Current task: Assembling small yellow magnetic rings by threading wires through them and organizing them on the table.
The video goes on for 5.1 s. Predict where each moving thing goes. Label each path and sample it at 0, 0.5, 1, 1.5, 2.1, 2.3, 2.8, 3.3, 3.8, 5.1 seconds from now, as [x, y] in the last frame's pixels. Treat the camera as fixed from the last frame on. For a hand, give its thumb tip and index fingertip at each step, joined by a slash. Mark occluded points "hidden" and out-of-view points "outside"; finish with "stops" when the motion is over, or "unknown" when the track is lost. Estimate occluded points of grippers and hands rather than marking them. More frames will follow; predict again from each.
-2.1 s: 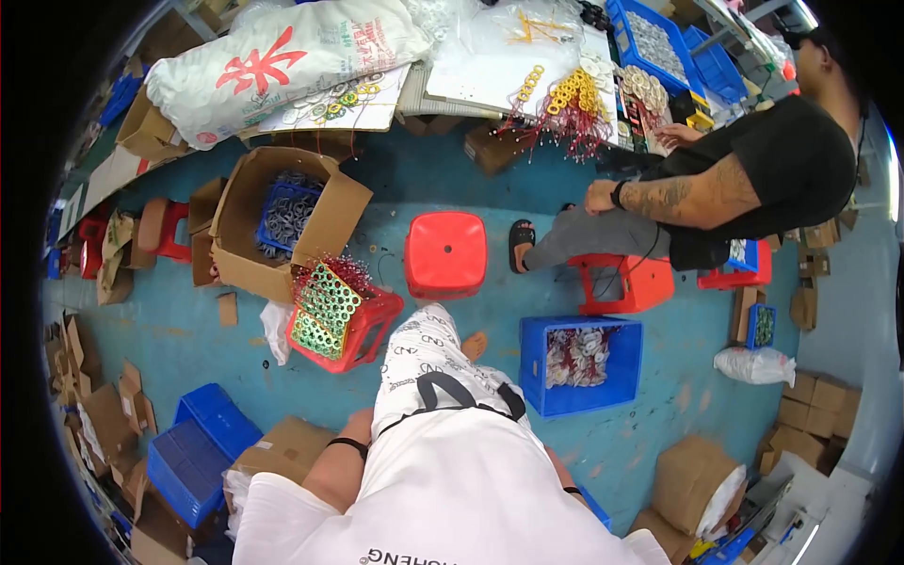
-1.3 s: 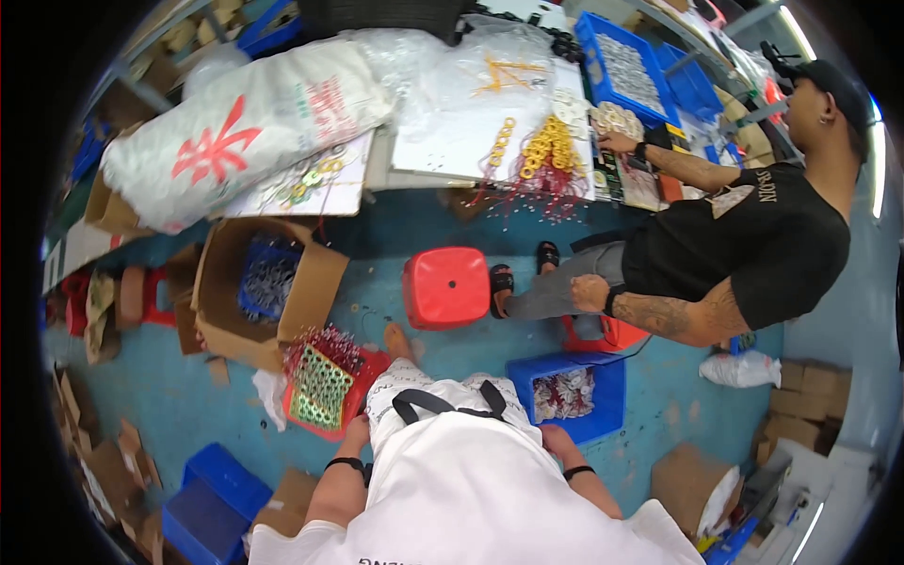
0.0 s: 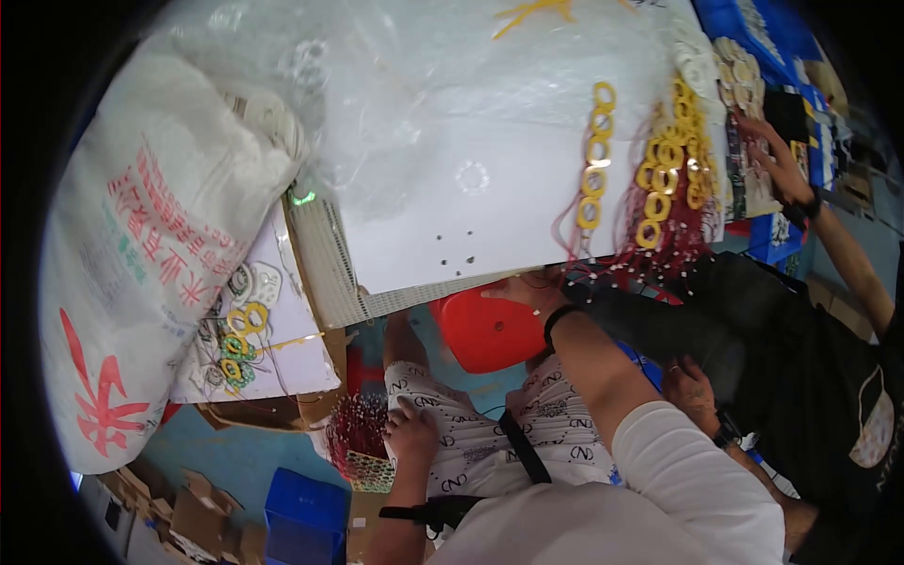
red plastic stool: [492, 325] [477, 349] hidden hidden hidden hidden hidden hidden hidden hidden
left hand: [427, 415]/[399, 400] [441, 398]/[402, 378] [441, 345]/[422, 315] [467, 339]/[454, 312] [453, 367]/[450, 362] [446, 367]/[442, 371] [473, 352]/[468, 352] [475, 358]/[470, 358] [447, 368]/[446, 369] [453, 316]/[448, 313]
right hand: [492, 296]/[503, 263] [481, 336]/[486, 298] [474, 288]/[484, 277] [494, 285]/[499, 277] [479, 297]/[482, 290] [467, 288]/[469, 277] [480, 279]/[478, 272] [465, 287]/[460, 275] [429, 290]/[424, 278] [438, 269]/[434, 258]

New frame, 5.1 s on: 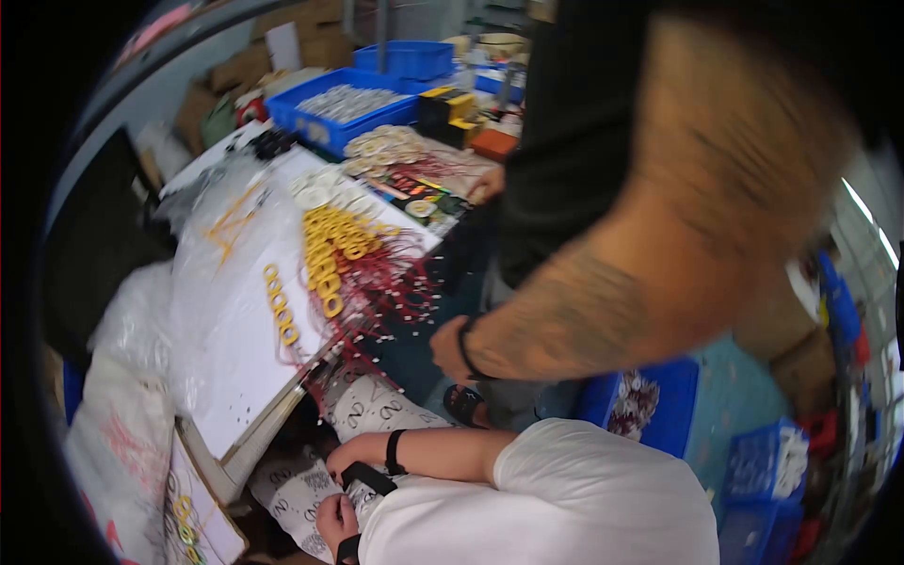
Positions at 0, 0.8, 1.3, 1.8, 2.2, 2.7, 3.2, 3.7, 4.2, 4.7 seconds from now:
left hand: [346, 498]/[346, 499] [308, 480]/[315, 477] [306, 493]/[306, 486] [222, 483]/[225, 468] [207, 454]/[215, 442] [213, 453]/[218, 442] unknown
right hand: [346, 480]/[343, 476] [319, 472]/[320, 467] [319, 473]/[319, 467] [319, 468]/[320, 462] [321, 467]/[322, 460] [319, 470]/[322, 464] [323, 462]/[327, 455] [312, 465]/[314, 459] [323, 471]/[322, 466] [344, 489]/[339, 480]

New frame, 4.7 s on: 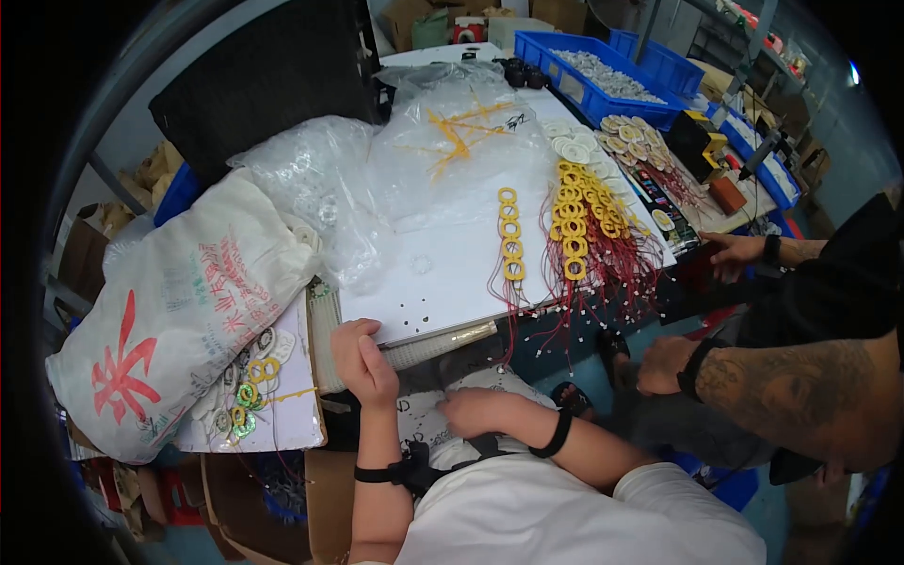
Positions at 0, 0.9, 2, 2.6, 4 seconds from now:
strip of yellow rings with wires: [510, 236] [510, 236] [466, 285] [456, 301] [453, 301]
left hand: [366, 337]/[377, 329] [417, 278]/[420, 258] [417, 280]/[425, 272] [419, 280]/[430, 267] [419, 281]/[430, 263]
right hand: [455, 424]/[452, 412] [518, 237]/[534, 231] [469, 288]/[469, 293] [460, 306]/[461, 311] [460, 309]/[460, 312]

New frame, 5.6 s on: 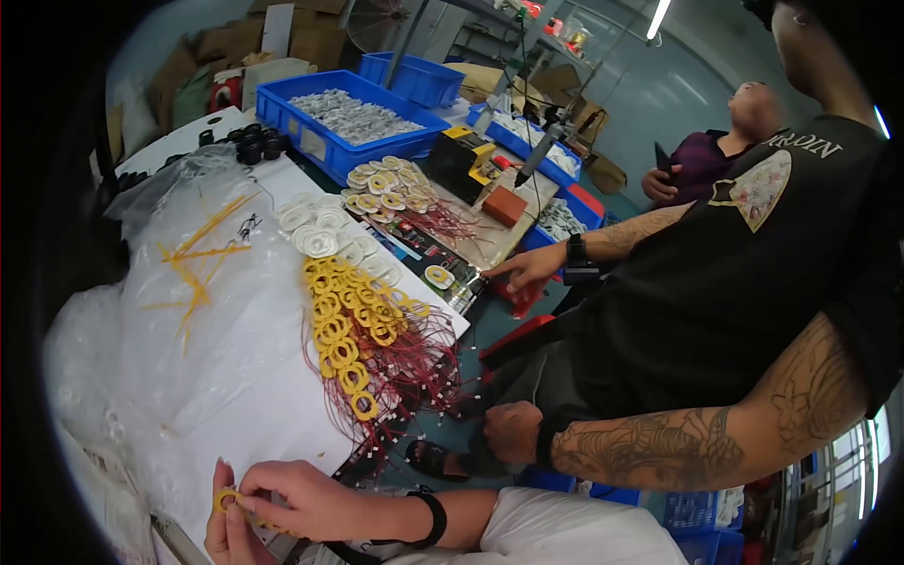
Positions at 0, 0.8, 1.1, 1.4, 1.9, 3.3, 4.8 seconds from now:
strip of yellow rings with wires: [243, 508] hidden hidden hidden hidden [307, 479] [437, 419]
left hand: [234, 505]/[231, 478] [218, 485]/[226, 481] [223, 487]/[228, 487] [198, 498]/[201, 492] [206, 501]/[204, 491] [192, 456]/[200, 460] [186, 456]/[186, 461]
right hand: [251, 504]/[250, 497] [495, 310]/[481, 293] [442, 327]/[435, 307] [262, 506]/[272, 497] [261, 511]/[271, 504] [292, 463]/[297, 471] [445, 399]/[451, 400]

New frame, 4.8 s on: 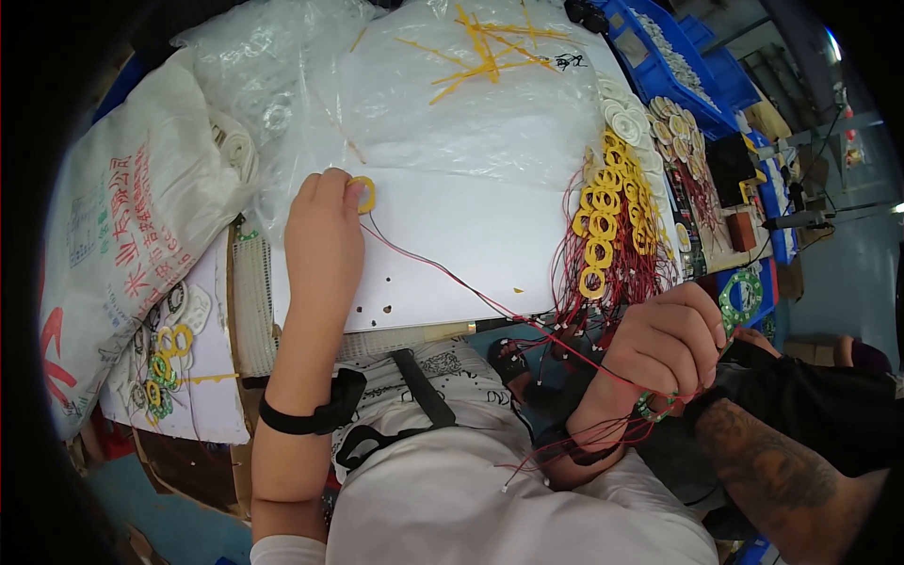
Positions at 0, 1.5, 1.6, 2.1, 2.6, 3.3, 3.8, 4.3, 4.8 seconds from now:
strip of yellow rings with wires: [699, 346] [416, 348] [421, 328] [478, 306] [356, 413] [353, 478] [340, 463] [337, 440] [344, 416]
single yellow ring with wires: [359, 195] [222, 280] [211, 297] [138, 365] [162, 297] [133, 341] [117, 373] [128, 360] hidden
left hand: [355, 186]/[347, 191] [224, 290]/[219, 279] [215, 305]/[210, 294] [146, 359]/[144, 368] [170, 286]/[165, 321] [156, 299]/[154, 326] [124, 373]/[135, 381] [127, 370]/[139, 354] [132, 327]/[130, 344]
right hand: [725, 337]/[724, 341] [419, 352]/[399, 333] [430, 325]/[409, 306] [495, 293]/[473, 287] [357, 417]/[337, 414] [356, 484]/[329, 479] [348, 469]/[332, 455] [338, 441]/[326, 428] [336, 417]/[331, 413]

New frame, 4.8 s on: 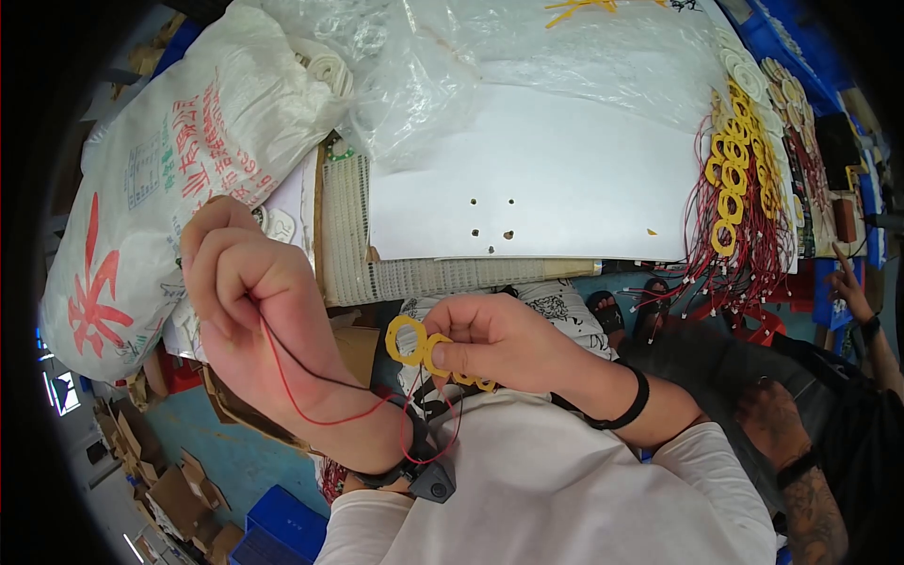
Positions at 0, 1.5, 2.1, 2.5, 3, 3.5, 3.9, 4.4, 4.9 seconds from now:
strip of yellow rings with wires: [441, 355] [589, 271] [565, 317] [582, 300] [547, 244] [531, 248] [525, 248] [522, 258] [523, 277]
clear plastic ring cover: hidden hidden hidden [513, 90] [515, 209] [503, 220] [501, 225] hidden hidden
left hand: [187, 248]/[184, 267] [491, 99]/[480, 84] [509, 81]/[503, 73] [486, 47]/[517, 74] [479, 184]/[524, 173] [460, 192]/[510, 187] [470, 199]/[514, 199] [491, 218]/[513, 215] [485, 230]/[506, 236]
right hand: [432, 355]/[426, 350] [586, 277]/[560, 261] [564, 309]/[532, 295] [579, 287]/[558, 288] [553, 259]/[559, 217] [538, 259]/[548, 215] [530, 256]/[542, 200] [525, 268]/[530, 214] [529, 284]/[525, 240]

